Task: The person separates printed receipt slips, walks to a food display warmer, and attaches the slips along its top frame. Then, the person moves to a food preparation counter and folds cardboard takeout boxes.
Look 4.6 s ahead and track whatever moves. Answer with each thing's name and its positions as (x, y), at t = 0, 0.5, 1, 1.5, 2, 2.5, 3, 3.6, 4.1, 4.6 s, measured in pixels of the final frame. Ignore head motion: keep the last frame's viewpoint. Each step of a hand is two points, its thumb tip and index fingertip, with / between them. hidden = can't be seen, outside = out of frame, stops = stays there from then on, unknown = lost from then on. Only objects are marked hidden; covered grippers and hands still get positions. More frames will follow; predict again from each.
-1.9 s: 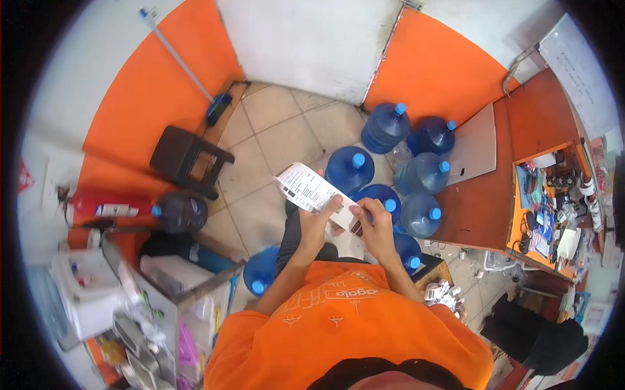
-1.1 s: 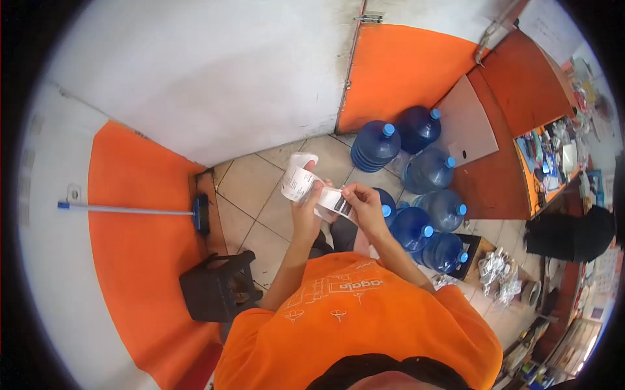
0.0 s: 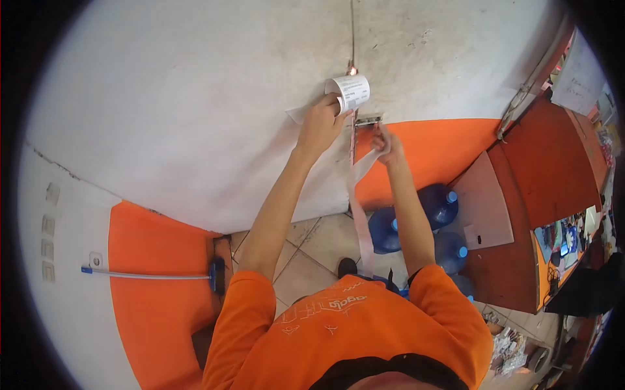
bunch of printed receipts: (349, 95) (339, 98) (346, 175) (309, 307) (317, 281) (333, 187) (342, 118) (321, 124) (356, 255) (372, 362)
white door: (205, 122) (202, 107) (194, 104) (167, 159) (170, 144) (210, 93) (219, 93) (249, 124) stops
left hand: (349, 112)/(348, 103) (345, 117)/(344, 107) (361, 190)/(355, 178) (334, 309)/(335, 301) (342, 292)/(347, 282) (353, 210)/(355, 203) (354, 140)/(356, 132) (336, 140)/(336, 120) (354, 284)/(377, 240) (352, 382)/(372, 374)
right hand: (381, 123)/(378, 127) (347, 148)/(351, 136) (352, 214)/(359, 195) (343, 285)/(346, 259) (351, 271)/(354, 250) (372, 148)/(369, 155) (377, 125)/(375, 133) (383, 147)/(377, 148) (381, 313)/(389, 301) outside

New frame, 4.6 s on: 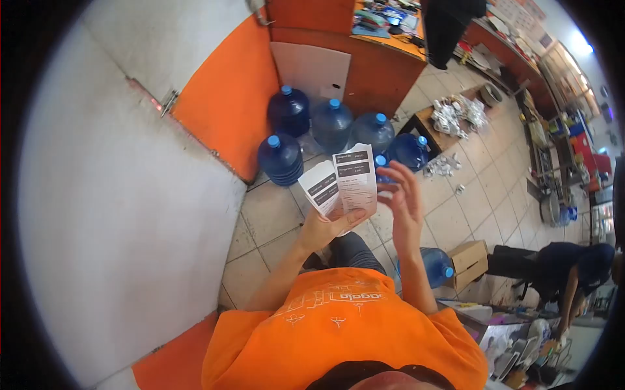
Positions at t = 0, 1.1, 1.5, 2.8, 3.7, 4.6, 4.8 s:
bunch of printed receipts: (342, 183) (476, 195) (491, 177) (504, 204) (524, 181) (528, 140) (532, 143)
left hand: (360, 216)/(359, 191) (486, 184)/(485, 179) (500, 183)/(500, 173) (514, 216)/(511, 212) (522, 197)/(523, 188) (534, 150)/(531, 148) (538, 145)/(536, 146)
right hand: (394, 191)/(395, 164) (486, 203)/(481, 206) (506, 224)/(510, 211) (514, 220)/(509, 224) (543, 180)/(541, 180) (535, 150)/(534, 153) (539, 151)/(536, 152)

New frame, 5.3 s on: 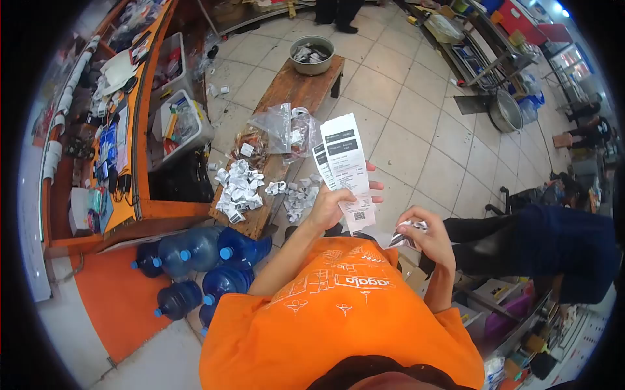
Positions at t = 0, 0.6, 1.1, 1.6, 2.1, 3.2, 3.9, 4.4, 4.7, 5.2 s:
bunch of printed receipts: (345, 168) (326, 170) (334, 184) (333, 179) (347, 157) (302, 163) (303, 182) (314, 193) (261, 171) (310, 176)
crumpled receipt scraps: (408, 232) (397, 186) (378, 190) (378, 192) (381, 182) (385, 168) (353, 180) (350, 181) (354, 200) (382, 204)
left hand: (352, 198)/(364, 159) (355, 190)/(339, 152) (355, 186)/(347, 171) (356, 187)/(350, 178) (348, 182)/(339, 169) (311, 164)/(311, 145) (325, 176)/(309, 159) (291, 174)/(300, 154) (283, 174)/(279, 151) (331, 188)/(321, 170)
right hand: (401, 229)/(401, 227) (377, 184)/(377, 181) (360, 187)/(360, 190) (360, 187)/(359, 192) (358, 181)/(357, 180) (380, 154)/(380, 147) (333, 179)/(332, 176) (327, 181)/(326, 186) (341, 181)/(340, 184) (357, 192)/(356, 190)

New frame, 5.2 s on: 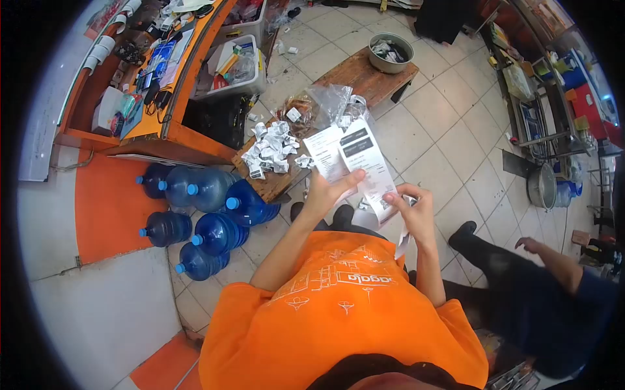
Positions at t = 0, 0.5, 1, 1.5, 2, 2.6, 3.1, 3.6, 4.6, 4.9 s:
bunch of printed receipts: (352, 164) (359, 174) (330, 141) (372, 187) (357, 184) (333, 154) (327, 163) (276, 148) (262, 129) (263, 134)
crumpled receipt scraps: (406, 219) (399, 222) (386, 215) (416, 141) (405, 220) (385, 192) (366, 195) (332, 191) (309, 209) (303, 201)
left hand: (368, 183)/(365, 162) (382, 185)/(378, 180) (359, 169)/(357, 153) (369, 200)/(384, 186) (352, 169)/(370, 145) (348, 159)/(336, 141) (337, 162)/(332, 145) (268, 138)/(272, 125) (265, 137)/(277, 109) (263, 135)/(270, 114)
right hand: (388, 198)/(387, 196) (383, 188)/(383, 189) (381, 192)/(380, 183) (415, 133)/(417, 138) (390, 201)/(389, 200) (368, 171)/(369, 168) (352, 169)/(351, 172) (316, 168)/(317, 173) (293, 200)/(301, 195) (288, 185)/(298, 185)

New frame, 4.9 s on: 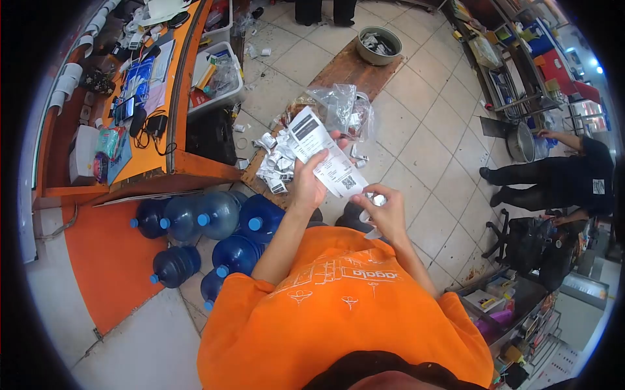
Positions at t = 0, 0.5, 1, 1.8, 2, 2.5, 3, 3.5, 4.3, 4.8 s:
bunch of printed receipts: (324, 152) (330, 172) (256, 214) (438, 124) (477, 114) (499, 39) (506, 1) outside outside outside
crumpled receipt scraps: (373, 210) (363, 207) (314, 143) hidden hidden hidden hidden hidden hidden hidden
left hand: (329, 153)/(325, 128) (354, 176)/(339, 155) (263, 216)/(249, 194) (447, 128)/(446, 119) (489, 113)/(483, 104) (507, 33)/(502, 30) (511, 2)/(510, 3) outside outside outside
right hand: (356, 198)/(362, 195) (366, 186)/(364, 184) (317, 137)/(314, 140) (450, 161)/(445, 155) (480, 135)/(473, 130) (498, 51)/(496, 51) (517, 20)/(516, 20) outside unknown

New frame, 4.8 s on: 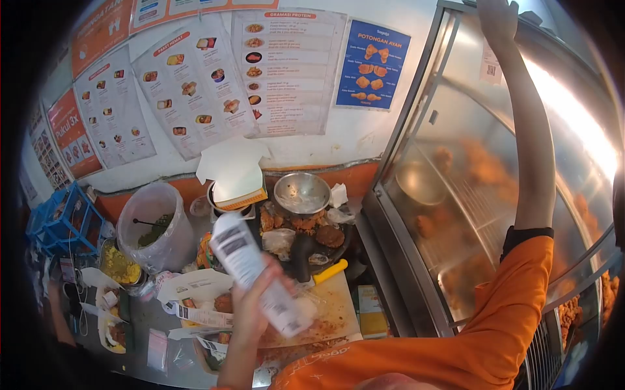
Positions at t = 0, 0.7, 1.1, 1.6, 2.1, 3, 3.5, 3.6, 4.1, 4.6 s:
bunch of printed receipts: (257, 275) (331, 223) (346, 242) (341, 239) (362, 244) (369, 254) (377, 262) (380, 266) (382, 242) (391, 250)
printed receipt slip: (491, 54) (486, 29) stops
printed receipt slip: hidden hidden (488, 45) (527, 65) (506, 44) (518, 41) stops
printed receipt slip: hidden hidden hidden hidden hidden (480, 133) (526, 82) (528, 78) (549, 75) (549, 75)
printed receipt slip: hidden hidden hidden hidden hidden hidden hidden hidden (394, 250) (573, 91)
left hand: (266, 273)/(268, 260) (349, 223)/(348, 212) (376, 237)/(369, 223) (349, 224)/(365, 215) (365, 224)/(382, 210) (395, 233)/(390, 228) (395, 233)/(404, 226) (398, 235)/(411, 221) (408, 232)/(404, 217) (426, 256)/(418, 233)
right hand: (478, 3)/(482, 4) (428, 98)/(428, 85) (504, 3)/outside (524, 22)/(524, 23) (513, 16)/(522, 22) (524, 74)/(529, 60) (545, 36)/(548, 32) (544, 35)/(551, 36) (523, 90)/(534, 74) unknown

